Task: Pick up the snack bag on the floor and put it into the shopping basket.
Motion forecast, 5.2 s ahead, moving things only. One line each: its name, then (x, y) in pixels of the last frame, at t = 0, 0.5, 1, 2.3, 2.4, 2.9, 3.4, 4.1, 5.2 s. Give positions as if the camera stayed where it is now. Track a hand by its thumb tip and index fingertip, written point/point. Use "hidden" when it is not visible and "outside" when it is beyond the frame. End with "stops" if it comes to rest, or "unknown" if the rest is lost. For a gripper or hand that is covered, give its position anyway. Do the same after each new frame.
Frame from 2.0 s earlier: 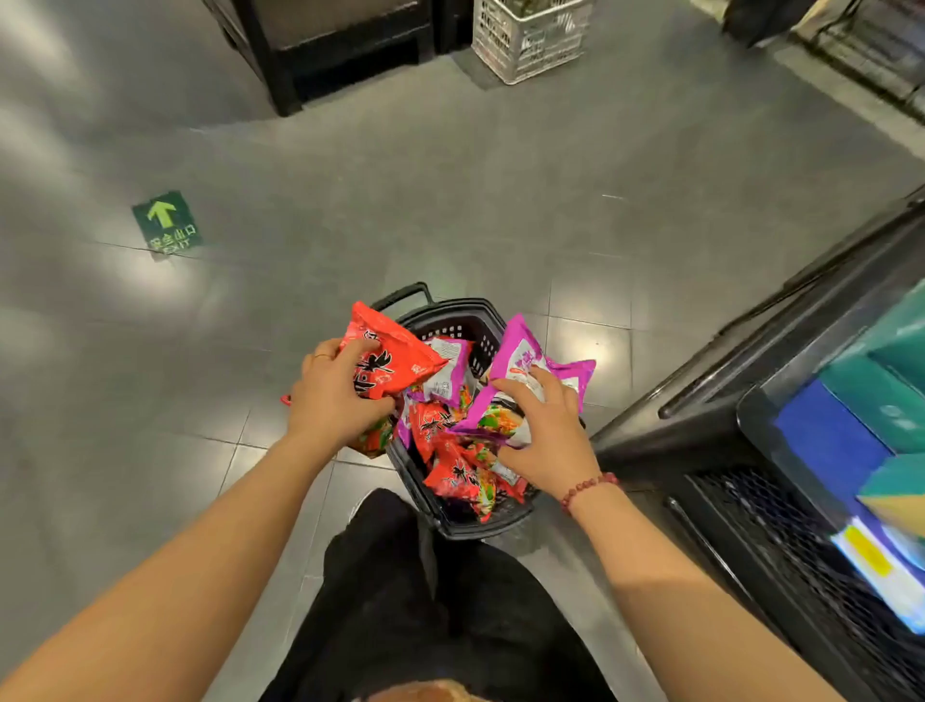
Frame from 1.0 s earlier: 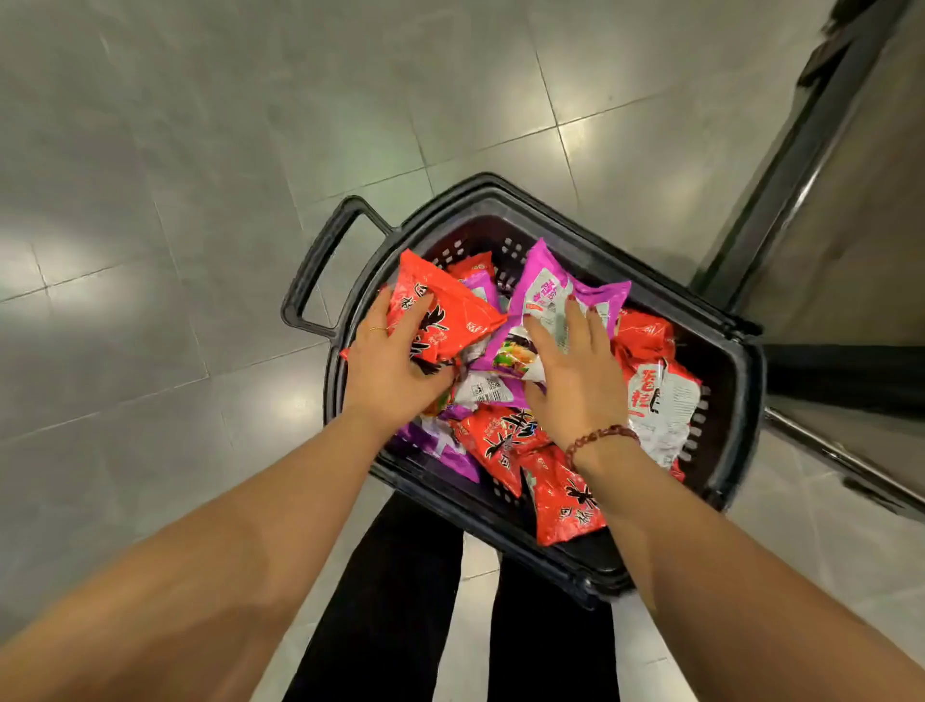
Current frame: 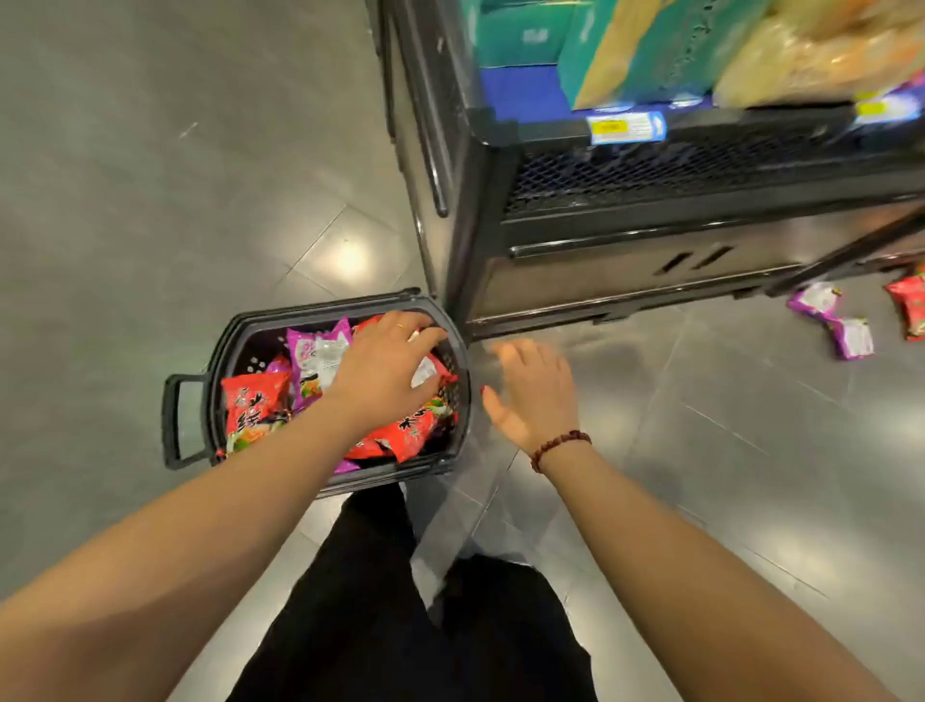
purple snack bag: (815, 300) (815, 300) (815, 300) (815, 300) (815, 300) (815, 300) (815, 300) (829, 300) outside
purple snack bag: (851, 337) (851, 337) (851, 337) (851, 337) (851, 337) (851, 337) (851, 337) (846, 332) outside
left hand: (434, 382)/(432, 347) (773, 526)/(789, 475) outside outside outside outside (851, 312)/(842, 289) (826, 314)/(836, 293) outside
right hand: (489, 396)/(500, 363) (800, 579)/(833, 564) outside outside outside outside (861, 336)/(878, 326) (840, 337)/(862, 326) outside

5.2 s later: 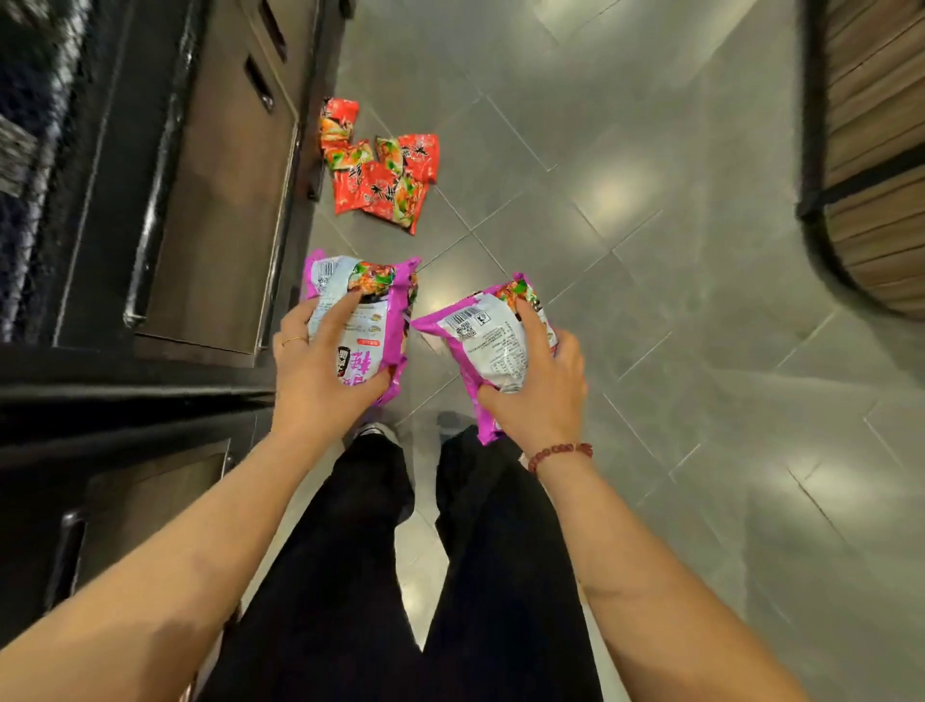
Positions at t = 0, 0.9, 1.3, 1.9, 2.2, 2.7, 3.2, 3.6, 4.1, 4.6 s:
purple snack bag: (361, 321) outside outside outside outside outside outside outside outside outside
purple snack bag: (488, 344) (495, 590) outside outside outside outside outside outside outside outside
left hand: (390, 368)/(355, 295) outside outside outside outside outside outside outside outside outside
right hand: (468, 380)/(520, 301) (532, 631)/(459, 544) outside outside outside outside outside outside outside outside

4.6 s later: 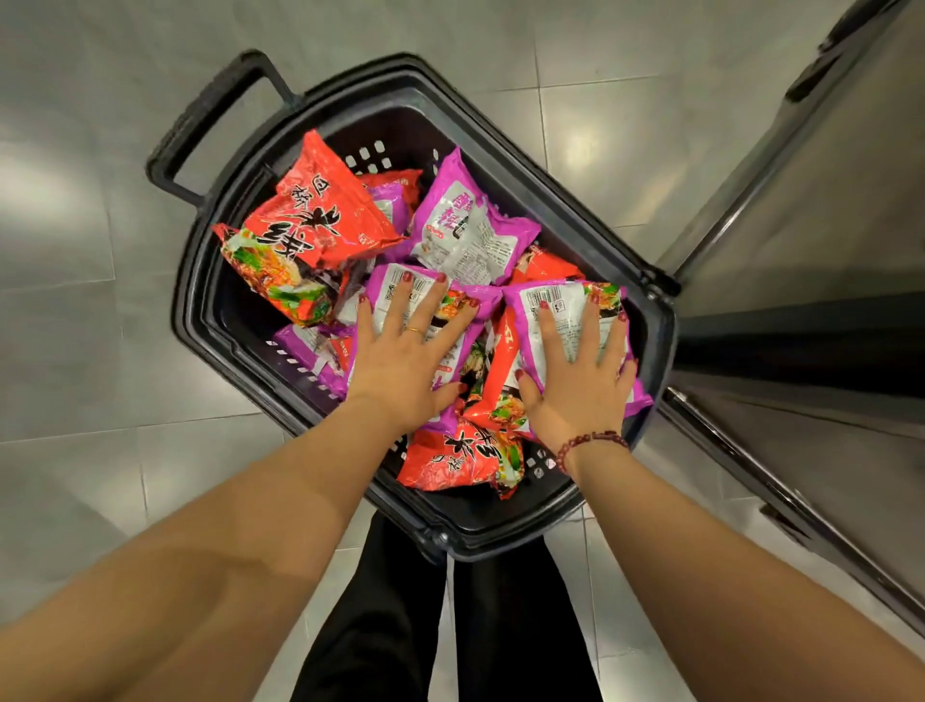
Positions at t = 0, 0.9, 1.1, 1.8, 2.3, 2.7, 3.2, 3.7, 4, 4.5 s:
purple snack bag: (419, 330) (410, 396) (410, 396) hidden hidden hidden hidden hidden hidden hidden
left hand: (465, 378)/(472, 295) outside outside outside outside outside outside outside outside outside
right hand: (523, 368)/(549, 303) outside outside outside outside outside outside outside outside outside

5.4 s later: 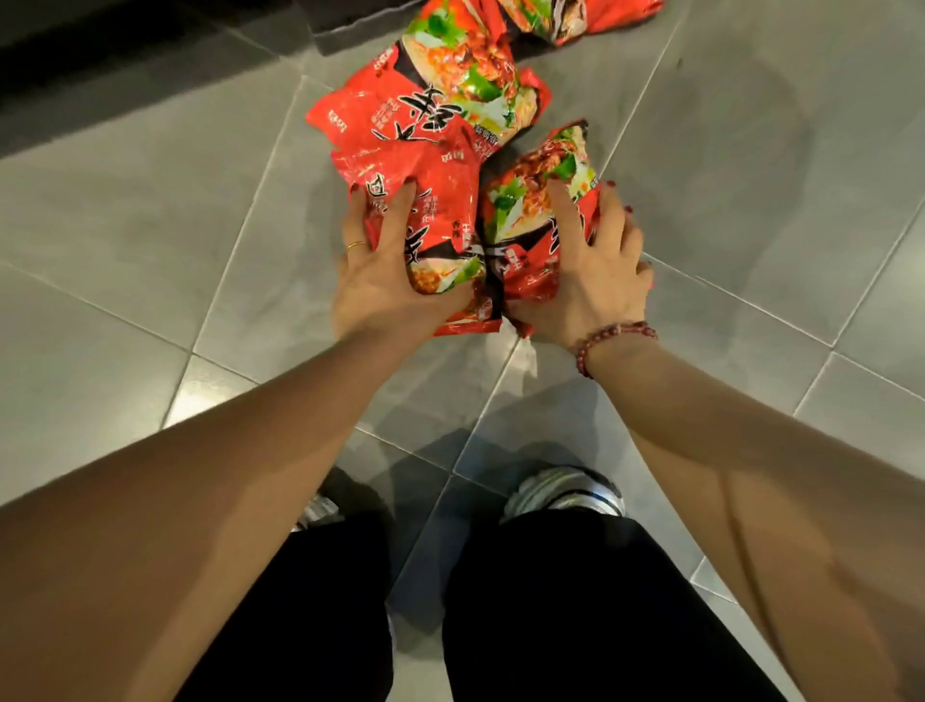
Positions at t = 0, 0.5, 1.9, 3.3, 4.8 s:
red snack bag: (422, 232) (319, 270) hidden hidden hidden
red snack bag: (541, 217) (544, 256) hidden hidden hidden
left hand: (477, 280)/(405, 175) (383, 330)/(303, 214) unknown
right hand: (498, 298)/(556, 182) (538, 300)/(588, 190) unknown

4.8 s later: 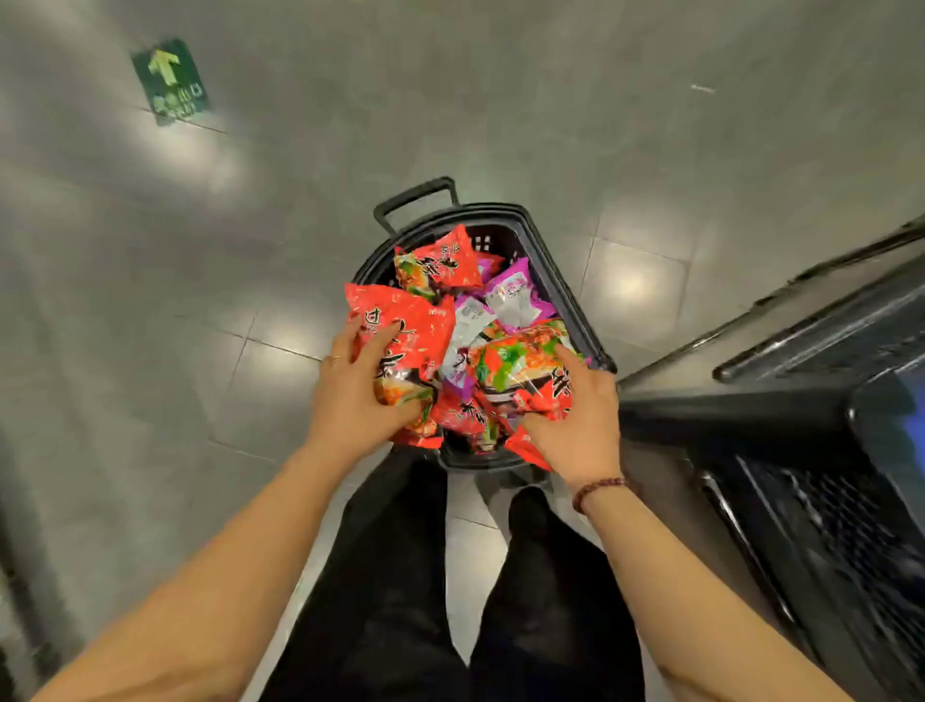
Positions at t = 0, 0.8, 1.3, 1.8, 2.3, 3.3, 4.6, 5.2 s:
red snack bag: (400, 359) (439, 310) (441, 310) (427, 321) stops
red snack bag: (523, 379) (508, 349) (507, 347) (503, 362) stops
left hand: (423, 402)/(396, 324) (445, 347)/(465, 298) (450, 346)/(473, 298) (511, 506)/(543, 475) outside outside outside outside
right hand: (529, 415)/(556, 342) (461, 365)/(496, 326) (472, 368)/(501, 330) (541, 554)/(572, 528) outside outside outside outside

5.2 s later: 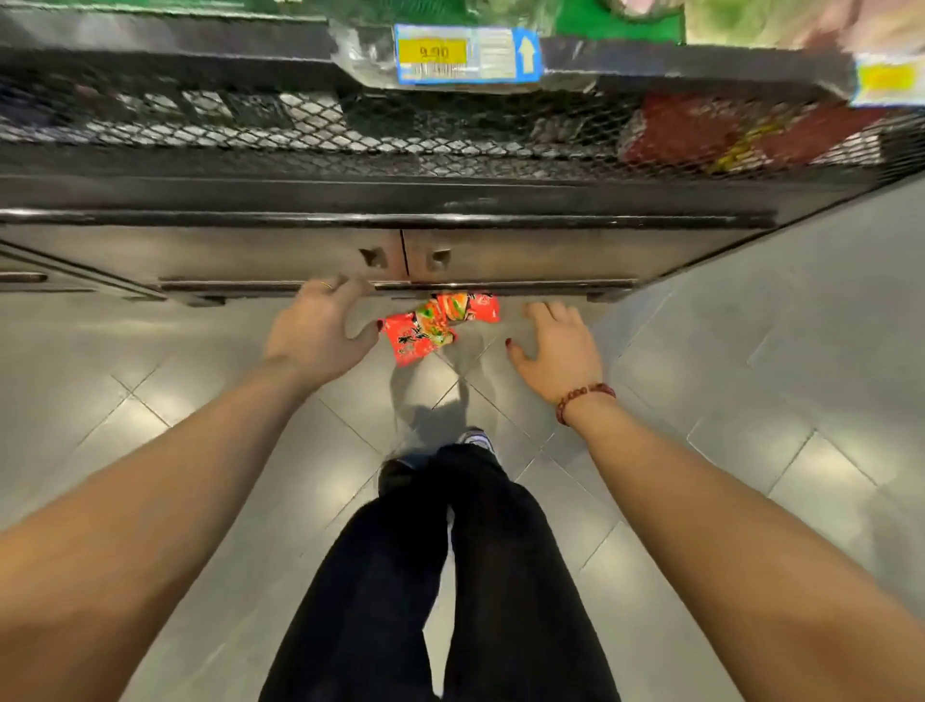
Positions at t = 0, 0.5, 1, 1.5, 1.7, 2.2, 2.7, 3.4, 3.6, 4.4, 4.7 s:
red snack bag: (418, 331) (418, 331) (424, 326) (409, 336) (370, 367) (226, 465) outside outside outside outside outside
red snack bag: (468, 307) (468, 307) (454, 297) (451, 308) (439, 322) (297, 401) outside outside outside outside outside
left hand: (375, 323)/(366, 290) (428, 372)/(416, 332) (429, 352)/(421, 313) (412, 353)/(403, 328) (383, 384)/(360, 361) (259, 480)/(203, 470) outside outside outside outside unknown
right hand: (515, 342)/(528, 316) (473, 333)/(476, 312) (455, 321)/(464, 287) (454, 326)/(456, 298) (439, 346)/(446, 314) (315, 427)/(304, 381) outside outside outside outside outside

